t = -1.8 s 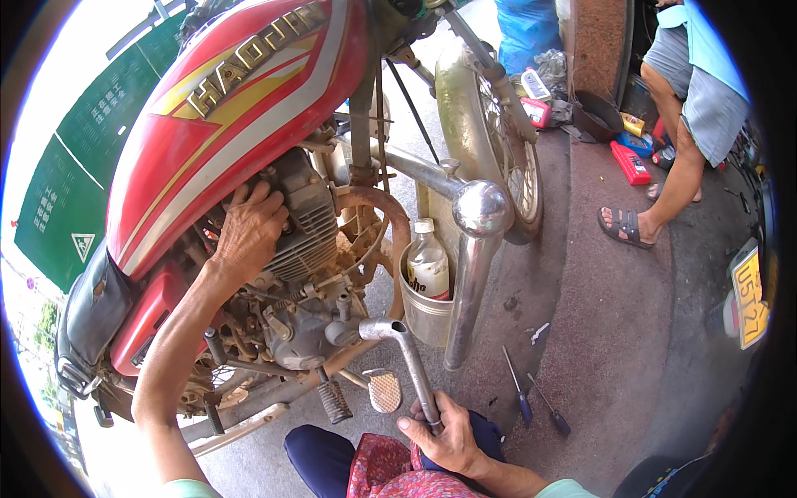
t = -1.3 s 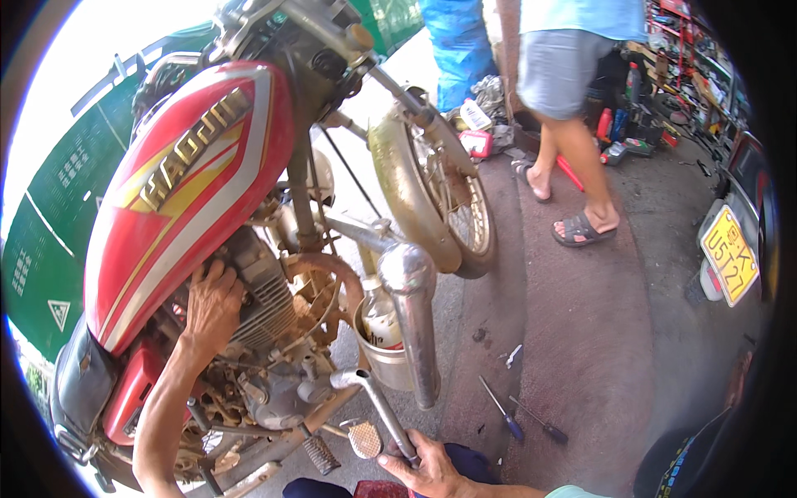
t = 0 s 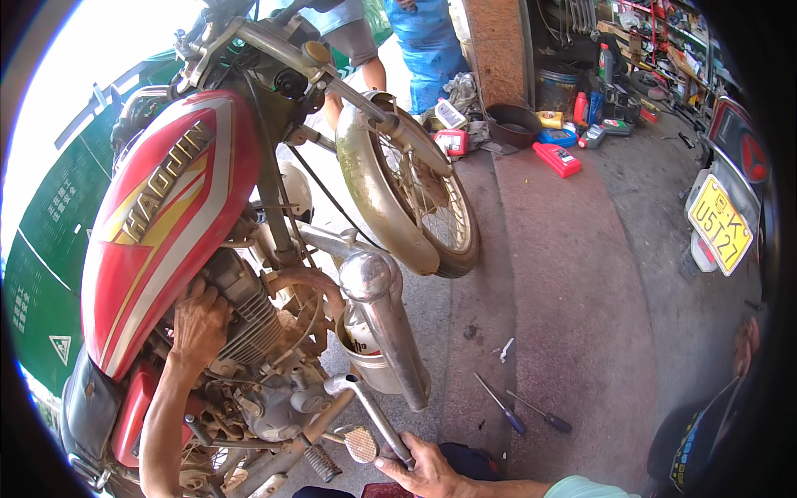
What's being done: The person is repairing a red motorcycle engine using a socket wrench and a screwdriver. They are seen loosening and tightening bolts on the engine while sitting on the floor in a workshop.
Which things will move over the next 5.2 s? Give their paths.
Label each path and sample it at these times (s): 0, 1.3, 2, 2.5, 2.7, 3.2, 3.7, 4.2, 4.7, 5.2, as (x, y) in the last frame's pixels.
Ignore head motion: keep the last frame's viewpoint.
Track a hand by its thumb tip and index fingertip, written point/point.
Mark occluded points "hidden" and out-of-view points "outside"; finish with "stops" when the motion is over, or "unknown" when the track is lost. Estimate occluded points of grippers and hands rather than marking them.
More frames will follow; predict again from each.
L-shaped metal socket wrench: (376, 416) (369, 411) (353, 416) (391, 444) (360, 414) (327, 427) (491, 436) (481, 430) (458, 443) (458, 443)
old spark plug with sooty tip: hidden hidden (316, 352) (432, 379) (506, 361) hidden hidden hidden hidden hidden
left hand: (222, 318)/(220, 307) (224, 318)/(222, 308) (290, 369)/(304, 369) (402, 388)/(406, 380) (497, 362)/(486, 345) (332, 478)/(334, 483) (329, 490)/(327, 486) outside (437, 493)/(428, 485) (441, 477)/(430, 464)
right hand: (378, 463)/(388, 446) (384, 463)/(395, 452) (380, 465)/(395, 456) (372, 473)/(388, 456) (394, 475)/(399, 468) (448, 451)/(458, 452) (519, 447)/(527, 453) (519, 442)/(528, 437) (436, 463)/(451, 446) (446, 443)/(442, 450)

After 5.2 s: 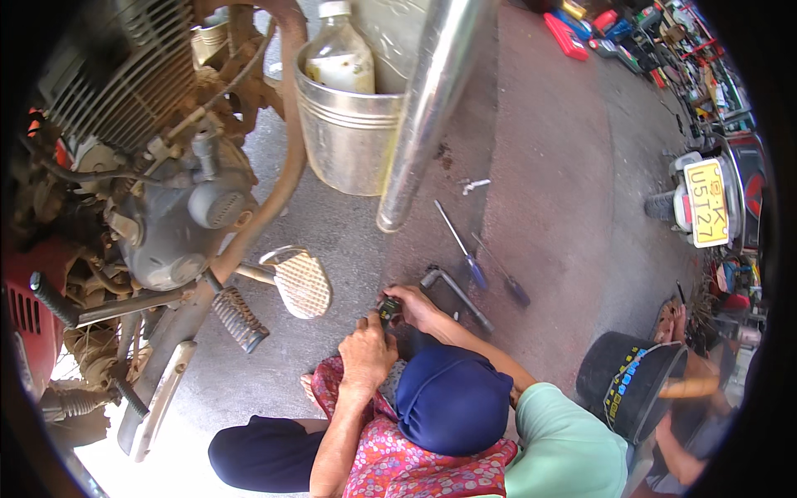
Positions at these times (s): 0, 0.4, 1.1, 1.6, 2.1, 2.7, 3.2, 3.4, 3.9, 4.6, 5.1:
new spark plug: hidden (429, 282) (362, 293) (294, 216) (114, 42) (125, 48) hidden hidden hidden hidden hidden
small spark plug box: (389, 310) (372, 336) (353, 333) (342, 331) stops
left hand: (387, 337)/(372, 318) (386, 341)/(367, 315) (353, 321)/(343, 296) (321, 344)/(306, 320) (303, 289)/(290, 291) stops
right hand: (389, 289)/(382, 298) (435, 261)/(433, 263) (388, 273)/(372, 266) (309, 196)/(299, 182) (113, 39)/(117, 22) (123, 48)/(127, 34) (125, 46)/(143, 34) (126, 40)/(142, 30) (132, 37)/(142, 31) (126, 41)/(145, 29) (131, 45)/(139, 40)

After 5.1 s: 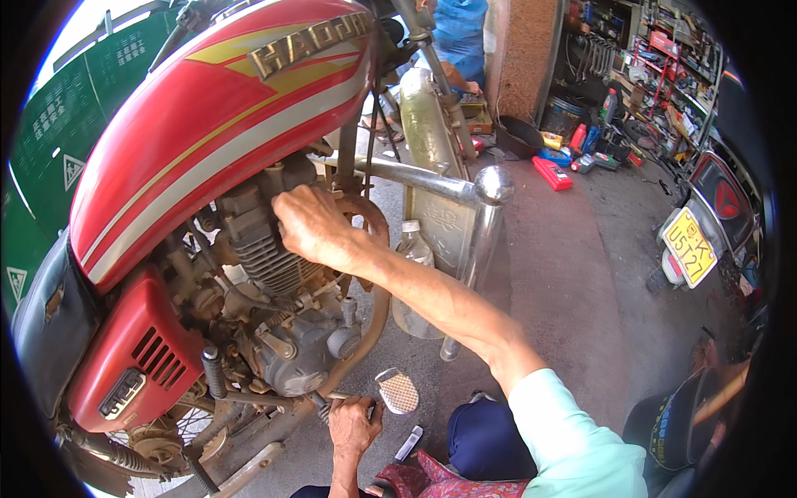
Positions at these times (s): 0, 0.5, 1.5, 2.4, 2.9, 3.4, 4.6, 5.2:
right hand: (286, 222)/(291, 221) (286, 222)/(287, 220) (296, 219)/(303, 214) stops

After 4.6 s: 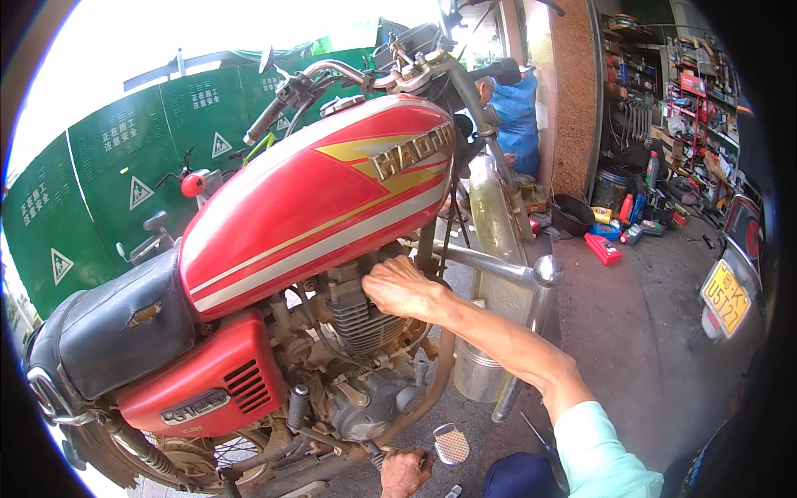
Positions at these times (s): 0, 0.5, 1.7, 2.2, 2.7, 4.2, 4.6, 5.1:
right hand: (382, 295)/(386, 294) (385, 293)/(386, 290) (380, 292)/(391, 290) (384, 291)/(389, 288) (376, 291)/(389, 289) (382, 295)/(382, 294) (382, 294)/(383, 294) (365, 293)/(386, 293)

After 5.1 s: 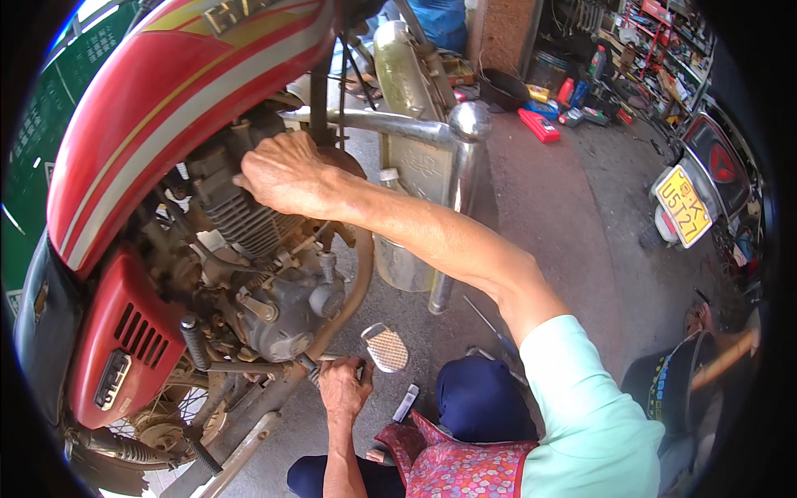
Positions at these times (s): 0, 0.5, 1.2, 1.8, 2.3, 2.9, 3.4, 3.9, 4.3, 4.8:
L-shaped metal socket wrench: (486, 355) (486, 355) (482, 357) (497, 266) (290, 176) (276, 231) (300, 195) (254, 231) (303, 192) (254, 228)
right hand: (243, 183)/(271, 179) (504, 367)/(516, 355) (496, 365)/(500, 361) (511, 300)/(506, 307) (309, 185)/(327, 216) (266, 229)/(274, 254) (306, 192)/(323, 231) (253, 230)/(255, 260) (308, 189)/(332, 224) (249, 228)/(247, 261)

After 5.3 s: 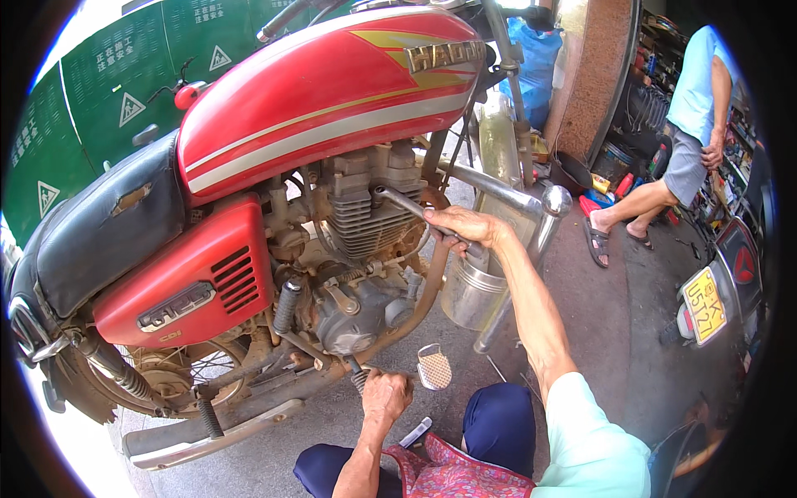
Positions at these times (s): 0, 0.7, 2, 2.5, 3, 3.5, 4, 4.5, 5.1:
L-shaped metal socket wrench: (418, 212) (411, 225) (403, 233) (410, 227) (373, 238) (420, 217) (364, 233) (418, 210) (373, 235)
right hand: (424, 212)/(439, 242) (417, 220)/(417, 256) (405, 232)/(404, 266) (417, 222)/(414, 256) (372, 235)/(358, 264) (425, 214)/(433, 251) (363, 234)/(346, 263) (423, 213)/(438, 245) (373, 234)/(360, 265)

